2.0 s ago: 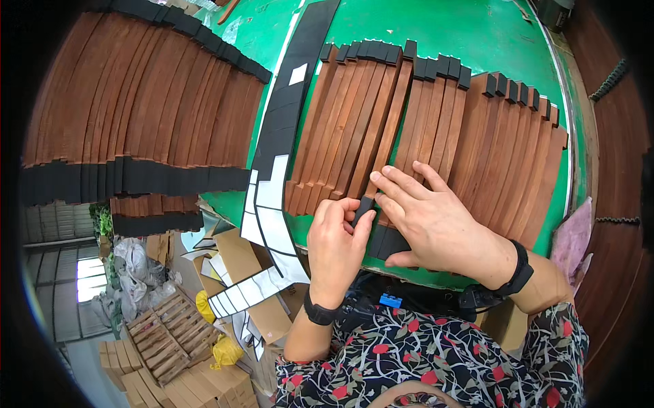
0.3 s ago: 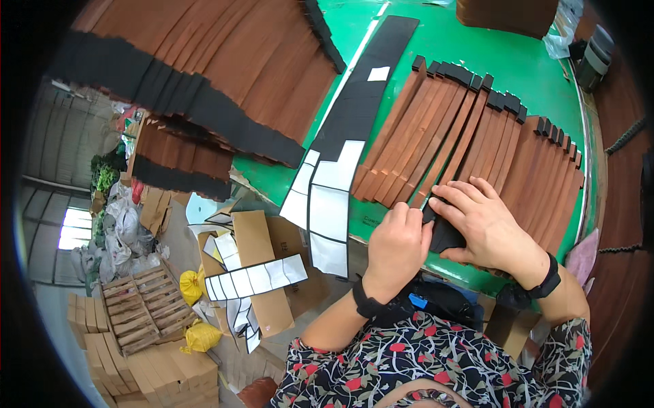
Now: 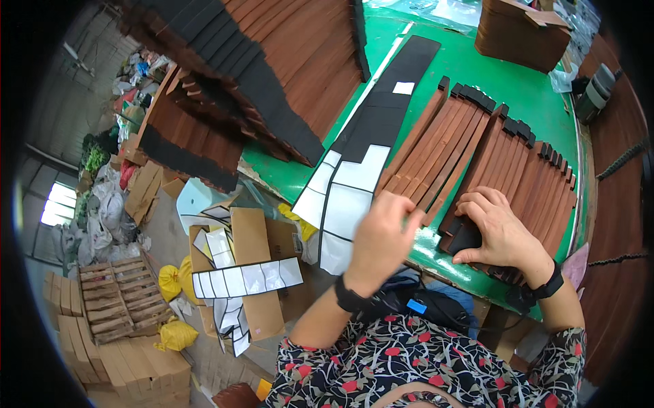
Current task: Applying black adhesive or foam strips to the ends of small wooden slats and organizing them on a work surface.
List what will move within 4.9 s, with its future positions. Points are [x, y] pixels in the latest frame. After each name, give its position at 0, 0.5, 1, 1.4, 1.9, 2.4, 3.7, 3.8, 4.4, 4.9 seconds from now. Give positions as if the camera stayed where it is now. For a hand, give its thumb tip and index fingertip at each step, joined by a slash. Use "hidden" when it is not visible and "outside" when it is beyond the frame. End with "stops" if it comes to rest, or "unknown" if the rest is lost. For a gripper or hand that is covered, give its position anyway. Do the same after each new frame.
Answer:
black foam pad sheet with white backing: [360, 168] [372, 174] [366, 178] [386, 177] [364, 175] stops
black foam strip: hidden hidden hidden [387, 205] [452, 215] [446, 221] [438, 219] [438, 218] [439, 217] [434, 219]
left hand: [418, 216]/[408, 209] [361, 182]/[360, 170] [367, 190]/[360, 171] [376, 187]/[358, 152] [350, 173]/[344, 152] [424, 237]/[427, 193] [424, 239]/[427, 196] [424, 239]/[427, 196] [424, 236]/[428, 195] [417, 236]/[426, 191]
right hand: [455, 266]/[464, 212] [433, 205]/[444, 185] [382, 218]/[377, 179] [391, 221]/[391, 189] [447, 232]/[462, 200] [441, 238]/[456, 205] [438, 238]/[449, 203] [438, 238]/[449, 203] [437, 237]/[450, 202] [431, 238]/[443, 203]

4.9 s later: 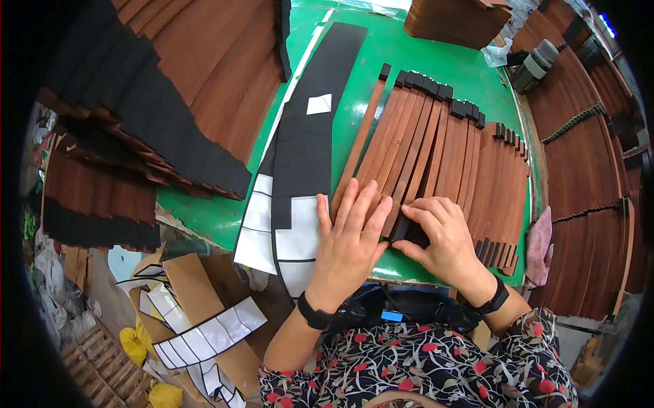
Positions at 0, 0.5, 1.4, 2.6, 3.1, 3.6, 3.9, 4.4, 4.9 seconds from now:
black foam pad sheet with white backing: [301, 192] [306, 178] [337, 192] [304, 189] stops
black foam strip: hidden hidden [348, 251] [390, 227] [402, 218] [407, 216] [399, 220] stops
left hand: [382, 246]/[387, 200] [306, 196]/[268, 180] [334, 219]/[336, 230] [390, 225]/[379, 223] [384, 234]/[374, 241] [386, 246]/[375, 232] [382, 240]/[378, 231] stops
right hand: [400, 246]/[408, 208] [390, 242]/[395, 203] [352, 272]/[357, 225] [386, 253]/[404, 195] [392, 243]/[408, 203] [398, 236]/[413, 200] [395, 238]/[412, 206] unknown

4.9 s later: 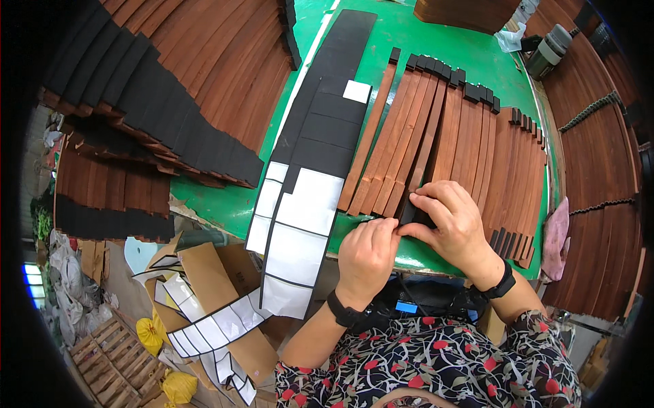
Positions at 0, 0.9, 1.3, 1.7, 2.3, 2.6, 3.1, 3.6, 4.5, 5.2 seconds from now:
black foam strip: [408, 209] [408, 210] [411, 207] [411, 208] [408, 209] [409, 209] [419, 219] [417, 211] stops
right hand: [404, 232]/[417, 196] [409, 230]/[421, 204] [411, 226]/[425, 204] [409, 228]/[424, 204] [408, 228]/[423, 206] [411, 228]/[423, 209] [414, 234]/[423, 220] [415, 230]/[427, 209] stops

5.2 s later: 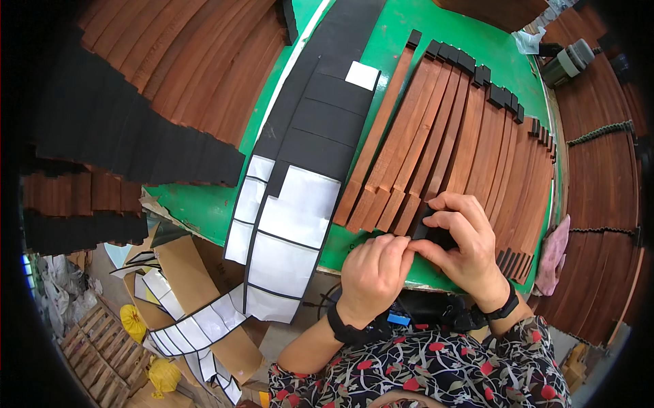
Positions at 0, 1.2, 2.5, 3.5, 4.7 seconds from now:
black foam pad sheet with white backing: [308, 175] [308, 175] [310, 167] [340, 187] [310, 165]
black foam strip: hidden hidden hidden [352, 246] [419, 213]
left hand: [405, 247]/[405, 237] [413, 239]/[407, 234] [299, 191]/[260, 173] [341, 269]/[329, 226] [382, 233]/[384, 214]
right hand: [414, 245]/[434, 220] [435, 222]/[435, 202] [420, 231]/[434, 210] [358, 273]/[358, 228] [417, 237]/[433, 213]

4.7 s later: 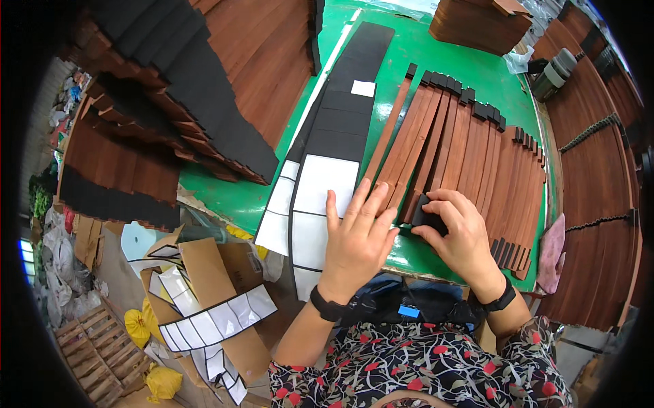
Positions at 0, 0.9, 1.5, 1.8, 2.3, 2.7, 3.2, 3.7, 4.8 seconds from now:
black foam pad sheet with white backing: [327, 175] [327, 175] [327, 175] [327, 175] [327, 175] [327, 175] [327, 175] [327, 175] [340, 182]
right hand: [420, 231]/[431, 208] [421, 234]/[429, 208] [420, 234]/[427, 208] [420, 233]/[427, 206] [421, 232]/[427, 206] [419, 231]/[425, 205] [417, 240]/[424, 206] [415, 230]/[418, 206] [387, 227]/[390, 197]

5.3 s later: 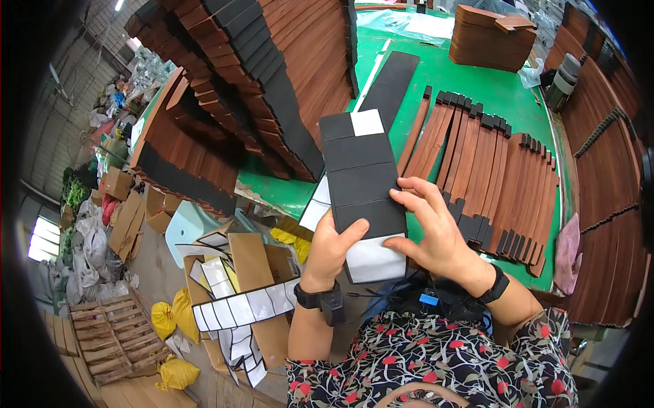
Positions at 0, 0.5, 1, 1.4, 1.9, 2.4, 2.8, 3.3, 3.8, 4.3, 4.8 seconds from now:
black foam pad sheet with white backing: [363, 194] [374, 208] [380, 199] [356, 162] [350, 176] stops
black foam strip: hidden hidden [401, 228] [426, 197] [427, 203] [430, 201] [426, 200] stops
black foam strip: hidden hidden hidden hidden hidden [402, 207] [416, 230] [420, 233] stops
left hand: [362, 222]/[362, 197] [375, 226]/[377, 209] [370, 217]/[378, 200] [363, 181]/[349, 161] [402, 199]/[392, 184] [402, 218]/[397, 219] [416, 238]/[407, 234] [419, 241]/[411, 237] stops
right hand: [391, 242]/[395, 190] [415, 246]/[409, 204] [409, 237]/[408, 211] [422, 217]/[432, 185] [430, 221]/[433, 183] [428, 218]/[435, 177] [427, 215]/[431, 178] [426, 220]/[431, 183] [426, 220]/[430, 183] unknown

